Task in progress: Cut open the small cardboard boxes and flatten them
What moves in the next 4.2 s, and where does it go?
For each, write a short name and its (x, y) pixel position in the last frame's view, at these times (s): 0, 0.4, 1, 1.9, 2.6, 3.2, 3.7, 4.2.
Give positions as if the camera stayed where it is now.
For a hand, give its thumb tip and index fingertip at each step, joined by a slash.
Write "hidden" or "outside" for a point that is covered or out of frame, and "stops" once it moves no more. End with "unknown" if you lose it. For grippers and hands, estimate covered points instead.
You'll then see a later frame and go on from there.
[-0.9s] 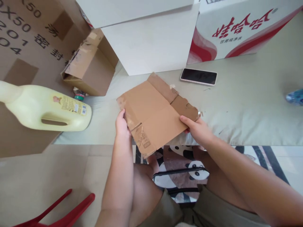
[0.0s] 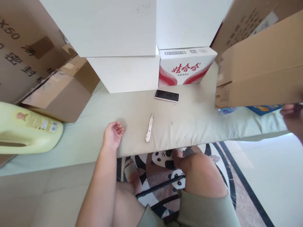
small brown taped cardboard box: (59, 95) (59, 95) (59, 95) (73, 98) (123, 129) (117, 126) (123, 128) (108, 118)
left hand: (116, 124)/(117, 124) (118, 123)/(119, 124) (105, 127)/(106, 129) (78, 140)/(78, 145) (92, 124)/(89, 118) (97, 128)/(90, 113) (96, 126)/(100, 117) unknown

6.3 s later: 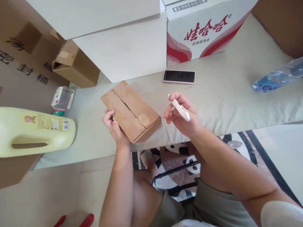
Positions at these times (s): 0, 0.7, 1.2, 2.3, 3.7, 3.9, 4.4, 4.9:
white utility knife: (179, 108) (178, 115) (179, 114) (177, 116) (174, 117) stops
right hand: (172, 107)/(170, 101) (168, 110)/(160, 114) (169, 110)/(163, 116) (168, 113)/(163, 115) (168, 113)/(164, 121) stops

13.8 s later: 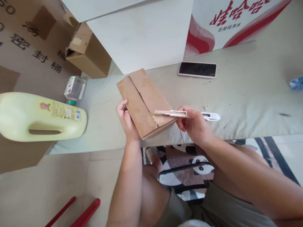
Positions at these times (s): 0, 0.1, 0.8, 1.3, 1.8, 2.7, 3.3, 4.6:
small brown taped cardboard box: (145, 103) (145, 103) (142, 105) (136, 107) (147, 101) (153, 95) (160, 94) (129, 88)
white utility knife: (188, 114) (188, 114) (204, 113) (178, 116) (179, 126) (179, 126) (179, 126) (177, 117)
left hand: (126, 110)/(126, 103) (126, 110)/(126, 103) (129, 113)/(122, 106) (114, 116)/(106, 108) (110, 109)/(125, 109) (118, 106)/(131, 106) (138, 109)/(136, 106) (115, 107)/(94, 106)
right hand: (184, 109)/(180, 120) (184, 109)/(180, 120) (198, 105)/(191, 108) (182, 116)/(171, 110) (173, 120)/(170, 96) (168, 121)/(168, 101) (188, 101)/(186, 104) (173, 118)/(172, 111)

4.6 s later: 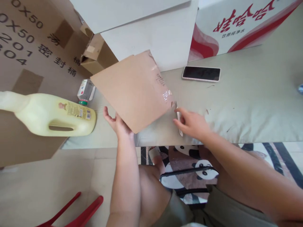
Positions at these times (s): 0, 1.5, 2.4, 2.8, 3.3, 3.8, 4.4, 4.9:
small brown taped cardboard box: (135, 90) (133, 82) (141, 83) (136, 83) (135, 84) (134, 84) stops
white utility knife: (179, 119) (165, 138) (167, 135) stops
left hand: (122, 108)/(103, 107) (140, 109)/(116, 104) (148, 112)/(124, 104) (142, 111)/(119, 106) (140, 112)/(117, 108) stops
right hand: (175, 120)/(175, 113) (168, 138)/(156, 138) (166, 133)/(155, 132) stops

